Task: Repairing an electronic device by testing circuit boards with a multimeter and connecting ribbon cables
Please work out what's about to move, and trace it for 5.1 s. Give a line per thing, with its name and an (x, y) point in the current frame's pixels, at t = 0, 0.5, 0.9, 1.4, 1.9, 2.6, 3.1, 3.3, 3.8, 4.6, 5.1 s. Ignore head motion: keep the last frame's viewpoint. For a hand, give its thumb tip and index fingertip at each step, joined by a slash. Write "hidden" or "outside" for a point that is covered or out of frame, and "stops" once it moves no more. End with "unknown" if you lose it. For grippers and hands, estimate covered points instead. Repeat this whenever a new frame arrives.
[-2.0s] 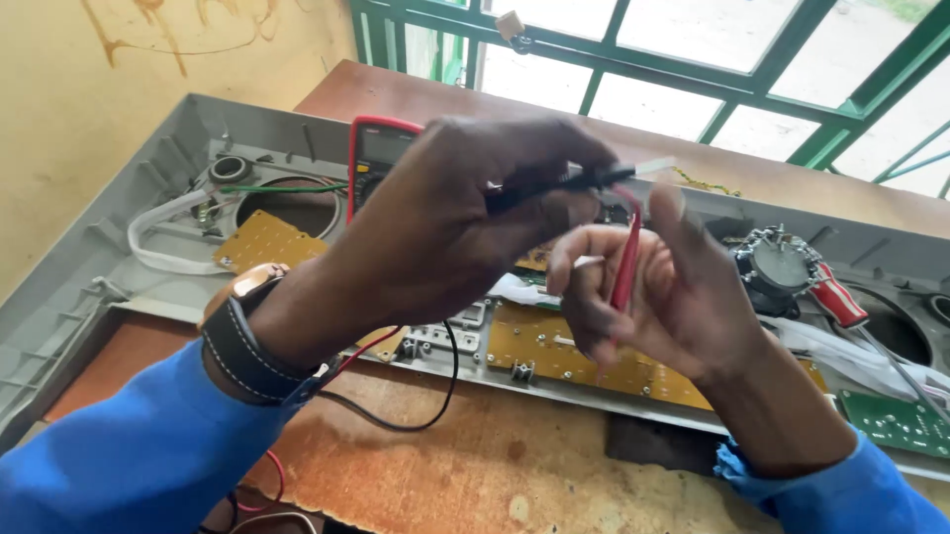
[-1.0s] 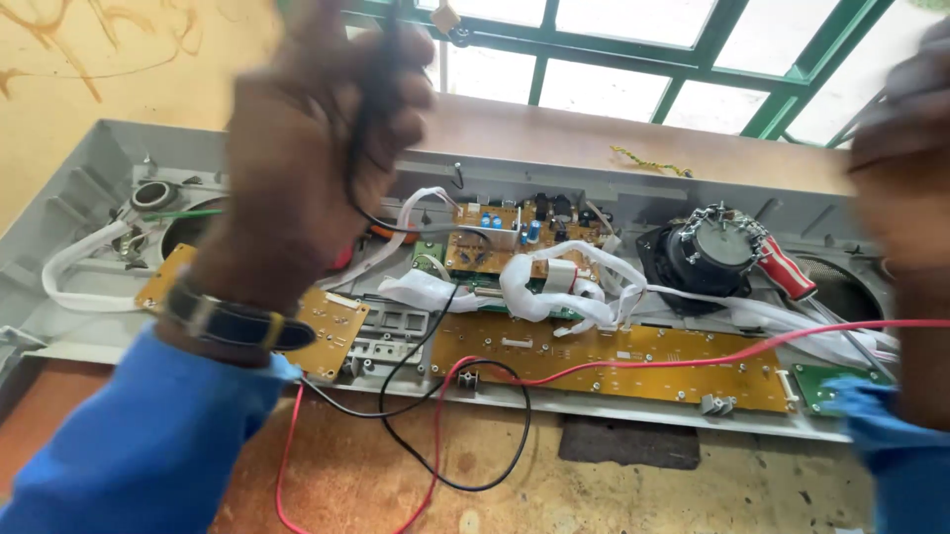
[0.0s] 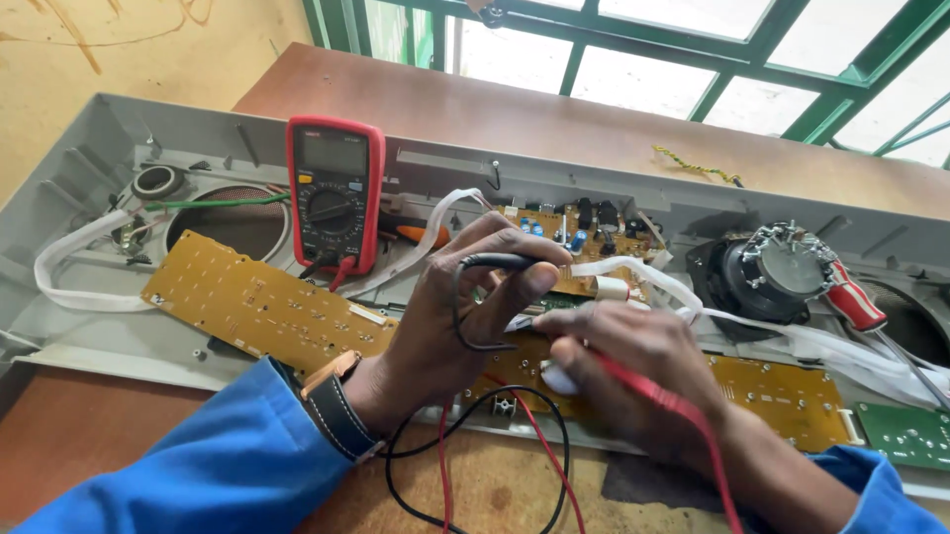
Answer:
red multimeter probe: (631, 380) (628, 362) (629, 326) (621, 330) (603, 335) (596, 339) (618, 331) (625, 328) (612, 341) (633, 267) (624, 267)
black multimeter probe: (512, 263) (494, 252) (510, 270) (520, 286) (222, 123) (247, 133) (369, 155) (493, 327) (492, 335) (504, 285) (504, 292)
wide white-wrapped ribbon cable: (564, 375) (554, 351) (574, 351) (561, 347) (585, 335) stops
left hand: (550, 270)/(568, 267) (542, 272)/(534, 273) (552, 281)/(550, 284) (550, 288)/(562, 282) (279, 151)/(244, 87) (306, 178)/(288, 126) (363, 184)/(404, 209) (514, 309)/(534, 285) (527, 331)/(549, 308) (531, 280)/(536, 270) (533, 286)/(538, 272)
right hand: (561, 347)/(536, 329) (578, 341)/(561, 324) (591, 315)/(586, 296) (585, 318)/(579, 293) (572, 329)/(567, 296) (566, 336)/(559, 302) (575, 316)/(571, 292) (584, 313)/(582, 289) (563, 330)/(563, 307) (589, 277)/(579, 262) (594, 272)/(578, 261)

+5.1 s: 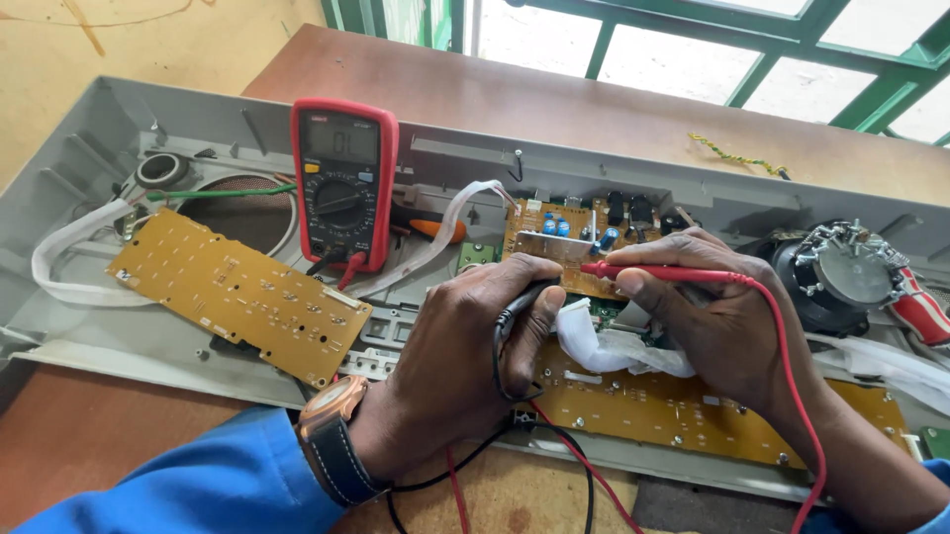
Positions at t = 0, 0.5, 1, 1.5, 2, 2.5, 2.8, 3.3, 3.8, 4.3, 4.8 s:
red multimeter probe: (661, 273) (658, 271) (663, 274) (678, 263) (680, 265) (680, 265) (679, 264) (686, 260) (686, 261) (683, 266) (680, 267)
black multimeter probe: (524, 301) (524, 300) (525, 301) (538, 306) (540, 310) stops
left hand: (557, 296)/(562, 279) (559, 299)/(564, 288) (562, 300)/(565, 288) (571, 305)/(577, 285) (574, 311)/(580, 296) (574, 309)/(579, 297) (574, 309)/(579, 297) (576, 308)/(582, 289) (577, 314)/(583, 287) stops
right hand: (625, 278)/(606, 264) (623, 279)/(608, 264) (622, 279)/(603, 266) (640, 263)/(622, 261) (641, 262)/(623, 268) (640, 265)/(622, 270) (640, 264)/(621, 268) (652, 256)/(636, 267) (654, 257)/(635, 264) (641, 266)/(623, 267) (643, 267)/(620, 266)

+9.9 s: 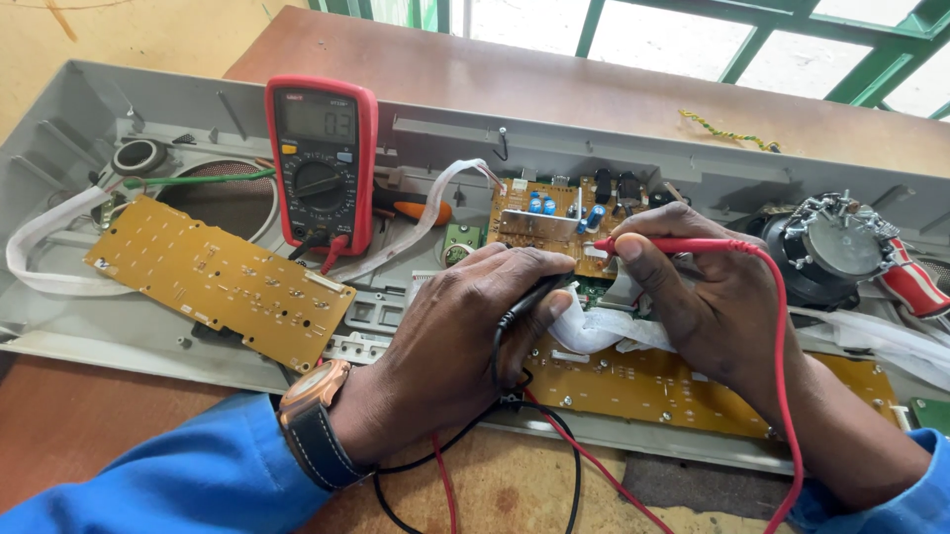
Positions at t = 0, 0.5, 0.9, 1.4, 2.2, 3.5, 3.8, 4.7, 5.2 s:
red multimeter probe: (671, 245) (670, 245) (669, 245) (671, 246) (674, 245) (666, 248) (665, 249) (644, 268) (705, 239)
black multimeter probe: (533, 297) (531, 298) (531, 298) (527, 295) (528, 297) (529, 298) (519, 299) (468, 245) (482, 261)
left hand: (565, 295)/(575, 270) (567, 299)/(573, 271) (566, 300)/(574, 270) (564, 292)/(571, 271) (564, 297)/(573, 276) (567, 298)/(575, 277) (562, 293)/(564, 279) (505, 234)/(509, 250) (540, 254)/(532, 268)
right hand: (626, 241)/(616, 246) (625, 242)/(618, 244) (626, 242)/(619, 244) (625, 242)/(616, 240) (633, 240)/(624, 238) (624, 247)/(609, 244) (622, 248)/(608, 246) (606, 272)/(585, 253) (682, 254)/(662, 276)

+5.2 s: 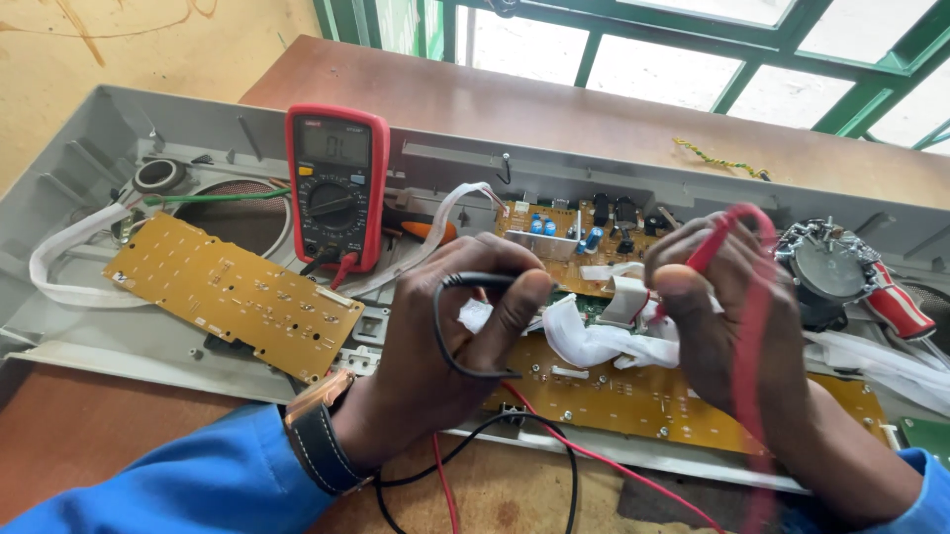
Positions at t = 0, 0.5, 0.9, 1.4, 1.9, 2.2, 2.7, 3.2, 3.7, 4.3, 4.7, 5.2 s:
red multimeter probe: (698, 263) (520, 309) (342, 215) (337, 220) (335, 221) (420, 255) (458, 334) (470, 345) (476, 354) (484, 368) (491, 379) (464, 370)
black multimeter probe: (487, 280) (414, 212) (285, 155) (233, 177) (234, 224) (247, 231) (270, 244) stops
wide white-wrapped ribbon cable: (594, 344) (594, 344) (623, 332) (589, 349) (631, 354) (637, 353) (649, 339) (617, 334) (611, 330) (615, 386) (633, 380) (599, 384)
wide white-wrapped ribbon cable: (475, 314) (475, 314) (475, 314) (475, 314) (475, 314) (475, 314) (475, 314) (475, 314) (475, 314) (475, 314) (496, 300) (478, 219)
left hand: (543, 276)/(535, 288) (489, 219)/(483, 269) (335, 152)/(312, 174) (286, 249)/(296, 165) (102, 250)/(188, 181) (393, 308)/(406, 282) (523, 453)/(507, 429) (519, 425)/(507, 425) (506, 431)/(512, 405) (510, 395)/(528, 306) (483, 368)/(470, 354) (514, 263)/(533, 200)
right hand: (675, 277)/(658, 297) (586, 315)/(600, 339) (581, 362)/(576, 299) (552, 381)/(571, 327) (605, 360)/(643, 347) (611, 357)/(651, 341) (681, 288)/(699, 267) (693, 265)/(675, 245) (676, 273)/(663, 235) (623, 377)/(608, 399) (576, 374)/(604, 383) (533, 355)/(532, 317)

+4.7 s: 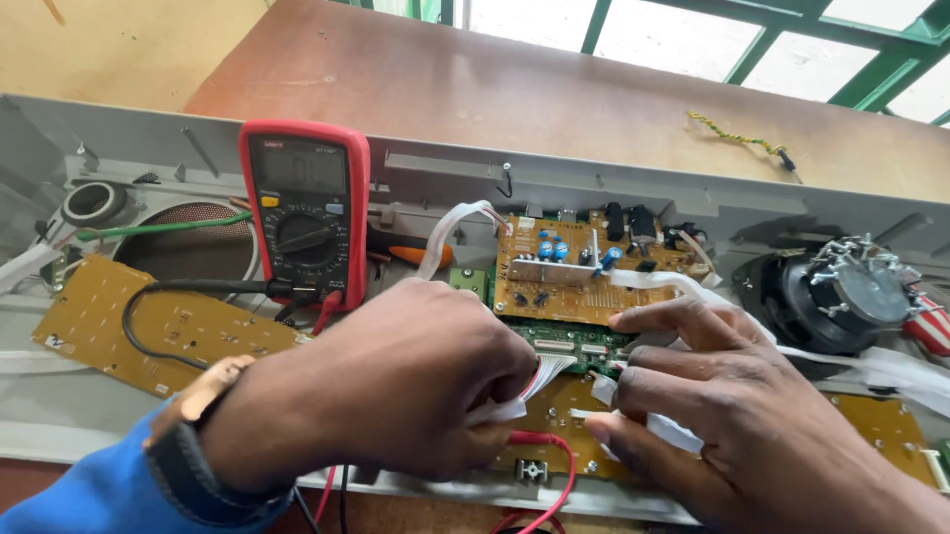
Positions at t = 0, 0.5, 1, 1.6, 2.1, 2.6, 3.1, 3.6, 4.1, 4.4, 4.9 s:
red multimeter probe: (497, 436) (467, 432) (467, 432) (467, 432) (467, 432) (467, 432) (467, 432) (467, 432) (467, 432) (467, 432) hidden
wide white-wrapped ribbon cable: (653, 420) (617, 424) (629, 390) stops
wide white-wrapped ribbon cable: (512, 400) (498, 329) (545, 332) (584, 309) (541, 412) (524, 411) (562, 440) (571, 434) (514, 381) (549, 400) (549, 400)
long narrow white ribbon cable: (675, 280) (675, 280) (675, 280) (675, 280) (675, 280) (675, 280) (685, 286) (745, 239) (707, 266) (682, 284) (737, 284)
left hand: (488, 428)/(473, 412) (523, 319)/(544, 245) (544, 291)/(569, 262) (546, 299)/(548, 274) (524, 430)/(515, 390) (503, 404)/(476, 390) (482, 434)/(511, 449) (512, 425)/(541, 424) (551, 328)/(561, 315) (667, 318)/(640, 292) (833, 290)/(778, 257)
right hand: (596, 433)/(624, 432) (545, 407)/(539, 358) (554, 374)/(585, 371) (579, 345)/(588, 349) (539, 436)/(531, 395) (528, 432)/(546, 407) (672, 297)/(663, 304) (880, 286)/(864, 271) unknown

